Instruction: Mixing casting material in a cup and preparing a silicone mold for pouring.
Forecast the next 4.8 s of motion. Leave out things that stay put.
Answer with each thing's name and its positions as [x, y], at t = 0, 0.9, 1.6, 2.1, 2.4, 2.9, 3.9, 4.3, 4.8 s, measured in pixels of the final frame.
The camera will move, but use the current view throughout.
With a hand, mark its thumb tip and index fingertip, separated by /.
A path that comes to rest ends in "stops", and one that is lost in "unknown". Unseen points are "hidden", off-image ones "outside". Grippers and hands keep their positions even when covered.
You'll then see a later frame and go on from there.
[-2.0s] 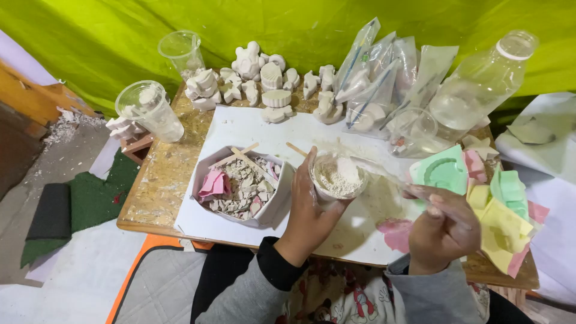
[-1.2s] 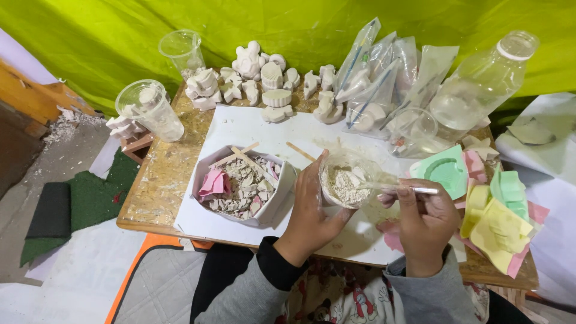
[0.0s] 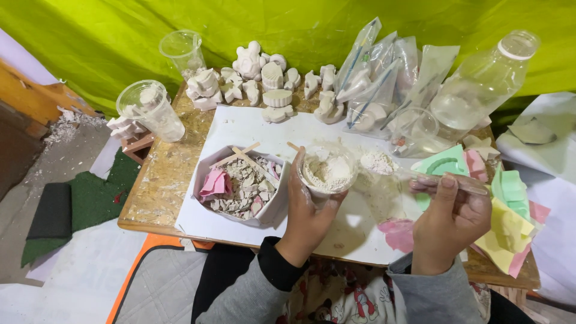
large plastic cup of plaster powder: [327, 173] [328, 178] [334, 183] [279, 137] [246, 88] [246, 106] stops
clear plastic spoon: [405, 172] [388, 178] [348, 190] [304, 139] [261, 80] [261, 99] stops
left hand: [342, 194]/[299, 152] [344, 199]/[297, 156] [354, 207]/[311, 158] [300, 155]/[260, 104] [260, 98]/[237, 58] [258, 113]/[233, 83] [391, 191]/[371, 119] [374, 199]/[365, 158] [373, 198]/[361, 164]
right hand: [451, 175]/[446, 181] [396, 182]/[398, 185] [382, 210]/[370, 195] [392, 204]/[397, 186] [402, 192]/[411, 183] [407, 190]/[419, 184] [461, 100]/[553, 79] [435, 104]/[525, 85] [439, 106]/[531, 84]

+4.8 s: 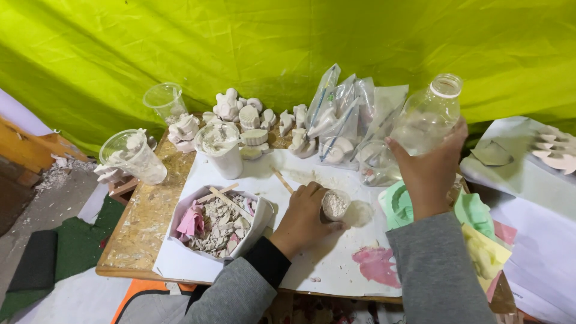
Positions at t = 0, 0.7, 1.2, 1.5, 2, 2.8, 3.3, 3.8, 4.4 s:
small plastic mixing cup: [334, 206] [339, 209] [336, 207] [334, 202] [343, 175] [339, 159] stops
clear plastic water bottle: [427, 120] [413, 119] [413, 119] [413, 119] [426, 121] [404, 123] [399, 124] [407, 122] [409, 122]
small empty clear plastic cup: [375, 161] [348, 153] [276, 131] stops
left hand: [342, 229]/[330, 196] [345, 228]/[335, 210] [341, 227]/[329, 201] [344, 219]/[337, 188] [361, 192]/[349, 156] [361, 169]/[348, 141] [357, 166]/[339, 144] stops
right hand: [391, 139]/[465, 117] [336, 152]/[336, 152] [272, 143]/[273, 128] [383, 103]/[438, 82] [398, 135]/[463, 103] [382, 145]/[425, 104] [384, 126]/[406, 106] [393, 122]/[411, 104] [395, 121]/[408, 104]

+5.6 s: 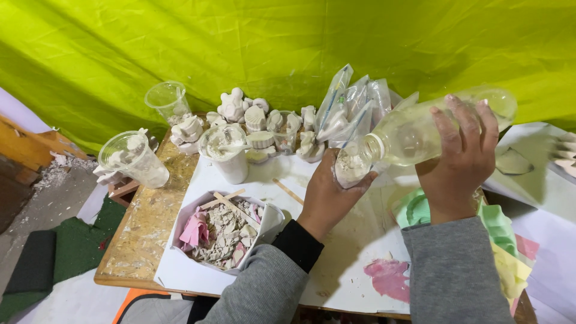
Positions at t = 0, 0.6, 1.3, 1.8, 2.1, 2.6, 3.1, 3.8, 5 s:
small plastic mixing cup: [353, 167] [353, 167] [353, 167] [351, 165] [348, 164] [347, 162] [343, 156] [342, 161] [349, 167]
clear plastic water bottle: [437, 128] [437, 127] [434, 129] [420, 130] [441, 123] [438, 129] [443, 131] stops
wooden popsicle stick: [237, 212] [237, 212] [237, 212] [237, 212] [237, 212] [237, 212] [237, 212] [247, 204] [357, 153]
left hand: [374, 174]/[349, 151] [375, 175]/[351, 151] [374, 175]/[352, 152] [375, 176]/[354, 154] [372, 174]/[351, 155] [368, 174]/[349, 151] [362, 167]/[340, 152] [362, 170]/[339, 155] [375, 179]/[358, 159]
right hand: [414, 124]/[436, 111] [417, 124]/[435, 112] [414, 125]/[434, 113] [399, 141]/[447, 108] [403, 137]/[465, 113] [400, 140]/[483, 120] [301, 179]/[305, 176] [232, 210]/[234, 205] [356, 159]/[357, 145]

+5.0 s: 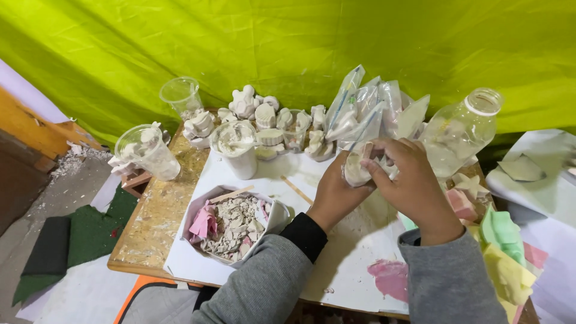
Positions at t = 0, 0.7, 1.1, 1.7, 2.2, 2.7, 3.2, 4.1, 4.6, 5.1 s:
wooden popsicle stick: [366, 155] [367, 162] [377, 159] [369, 166] [364, 163] [372, 167] [363, 164] [374, 160] [361, 168] [360, 165]
right hand: [365, 160]/[367, 146] [370, 154]/[370, 149] [385, 150]/[391, 149] [370, 158]/[371, 154] [365, 155]/[367, 150] [374, 156]/[377, 152] [359, 166]/[362, 163] [379, 151]/[385, 144] [360, 163]/[366, 161] [358, 160]/[361, 157]

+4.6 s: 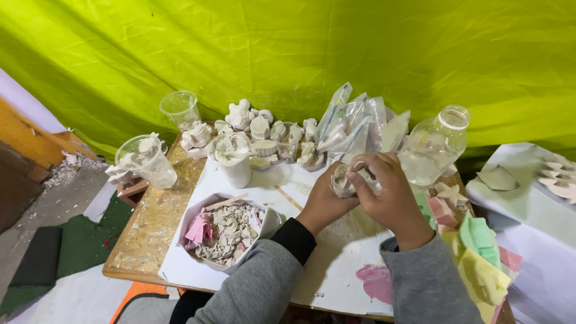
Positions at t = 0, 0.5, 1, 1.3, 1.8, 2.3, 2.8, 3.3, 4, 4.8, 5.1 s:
wooden popsicle stick: [347, 176] [346, 174] [357, 168] [356, 174] [353, 174] [345, 175] [355, 170] [344, 174] [344, 173] [344, 176] [355, 173]
right hand: [347, 172]/[352, 170] [345, 169]/[347, 166] [361, 160]/[364, 155] [357, 165]/[359, 161] [354, 164]/[358, 160] [344, 173]/[347, 168] [358, 161]/[360, 155] [345, 167]/[348, 162] [343, 169]/[345, 167] [342, 174]/[345, 172] [356, 164]/[360, 157]

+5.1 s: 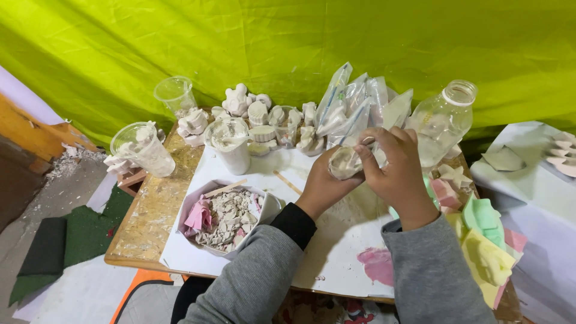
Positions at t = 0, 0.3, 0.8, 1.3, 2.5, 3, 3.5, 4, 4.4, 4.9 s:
left hand: [366, 177]/[355, 161] [370, 176]/[356, 149] [371, 176]/[355, 152] [370, 178]/[354, 154] [368, 177]/[353, 152] [369, 174]/[351, 149] [367, 170]/[350, 150] [369, 171]/[351, 152] [372, 168]/[353, 147] [365, 175]/[351, 152]
right hand: [355, 146]/[359, 140] [362, 140]/[366, 137] [346, 152]/[349, 151] [358, 142]/[363, 137] [358, 142]/[364, 141] [353, 144]/[358, 142] [348, 150]/[354, 149] [355, 147]/[361, 147] [360, 144]/[364, 142] [346, 151]/[353, 149]

